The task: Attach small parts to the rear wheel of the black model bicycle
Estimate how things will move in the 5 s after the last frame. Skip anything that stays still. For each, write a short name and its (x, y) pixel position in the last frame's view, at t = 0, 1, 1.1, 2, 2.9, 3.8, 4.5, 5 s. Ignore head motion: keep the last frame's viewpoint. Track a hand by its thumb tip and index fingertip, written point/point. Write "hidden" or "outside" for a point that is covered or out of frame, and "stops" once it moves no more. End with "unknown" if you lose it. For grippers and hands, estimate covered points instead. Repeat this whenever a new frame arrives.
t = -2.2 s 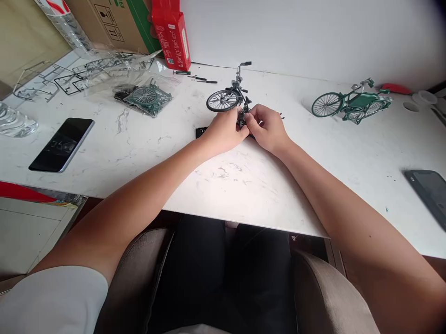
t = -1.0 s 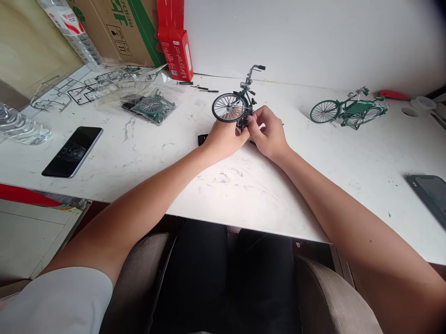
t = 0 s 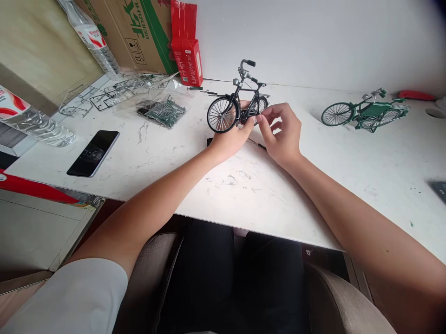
black model bicycle: (240, 105) (238, 107) (237, 107) (238, 108) (233, 108) (233, 111) (235, 110) (239, 112)
left hand: (253, 116)/(256, 106) (255, 120)/(251, 111) (254, 119)/(251, 111) (255, 109)/(249, 112) (252, 113)/(244, 112) unknown
right hand: (260, 117)/(260, 116) (256, 118)/(259, 122) (255, 119)/(259, 121) (254, 121)/(265, 126) (258, 121)/(249, 123) (253, 125)/(252, 127) (254, 121)/(257, 130) (255, 119)/(260, 138)

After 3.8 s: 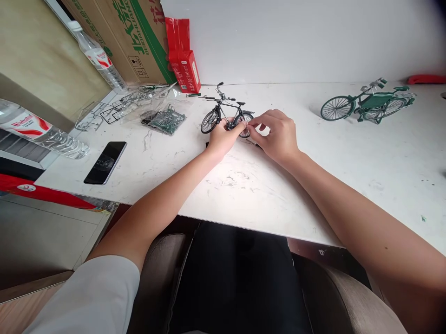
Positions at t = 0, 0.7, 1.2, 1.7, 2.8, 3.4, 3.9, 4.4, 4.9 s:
right hand: (248, 126)/(248, 128) (249, 123)/(253, 131) (249, 121)/(257, 139) (250, 120)/(258, 141) (246, 123)/(252, 135) (250, 125)/(254, 128) (252, 123)/(252, 129) (251, 127)/(251, 127) (249, 125)/(255, 128)

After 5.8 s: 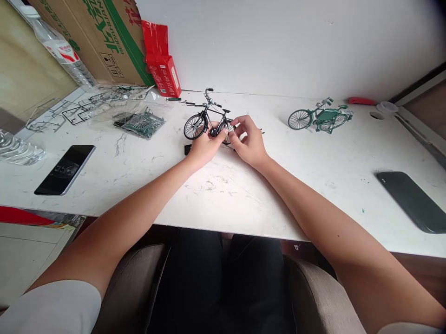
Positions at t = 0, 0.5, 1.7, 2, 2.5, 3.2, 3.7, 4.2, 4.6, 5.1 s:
right hand: (227, 132)/(233, 126) (231, 127)/(236, 126) (229, 133)/(235, 128) (228, 134)/(234, 128) (227, 135)/(233, 128) (224, 132)/(229, 132) (227, 134)/(231, 137) (230, 134)/(227, 133) (227, 133)/(230, 134) (225, 132)/(231, 136)

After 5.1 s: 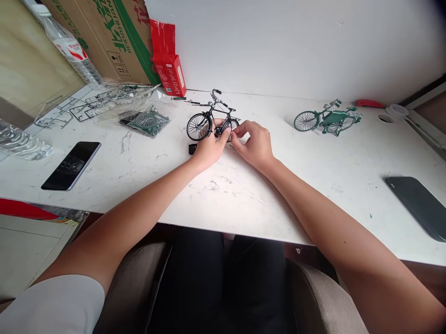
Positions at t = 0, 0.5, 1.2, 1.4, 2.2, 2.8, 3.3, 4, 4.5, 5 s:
black model bicycle: (215, 121) (207, 115) (182, 100) (186, 101) (211, 113) (215, 118) (208, 114) (212, 117) stops
small black U-shaped kickstand: (266, 131) (266, 131) (266, 131) (266, 131) (256, 132) (250, 133) (248, 126) (238, 126) stops
left hand: (227, 129)/(226, 123) (222, 120)/(218, 116) (195, 98)/(192, 98) (200, 99)/(197, 101) (226, 115)/(222, 118) (228, 119)/(226, 120) (222, 111)/(218, 117) (226, 113)/(221, 122) stops
right hand: (229, 132)/(235, 136) (241, 120)/(241, 133) (213, 161)/(207, 146) (224, 146)/(221, 137) (253, 138)/(238, 139) (245, 135)/(246, 136) (247, 127)/(245, 125) (240, 128)/(233, 127) stops

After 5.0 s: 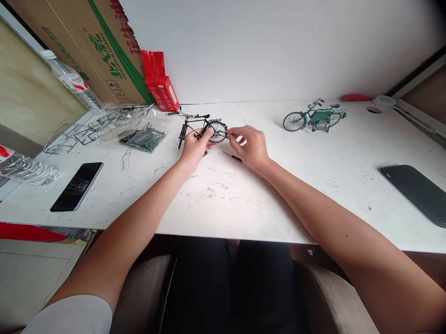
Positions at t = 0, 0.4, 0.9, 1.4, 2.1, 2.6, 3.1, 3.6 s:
left hand: (215, 126)/(214, 132) (216, 127)/(214, 133) (218, 127)/(213, 132) (219, 134)/(210, 131) (224, 135)/(218, 133) stops
right hand: (231, 136)/(224, 135) (230, 135)/(225, 135) (230, 136)/(224, 137) (226, 138)/(220, 140) (223, 137)/(229, 137) (224, 137)/(228, 137) (227, 135)/(229, 123) (226, 137)/(226, 131)

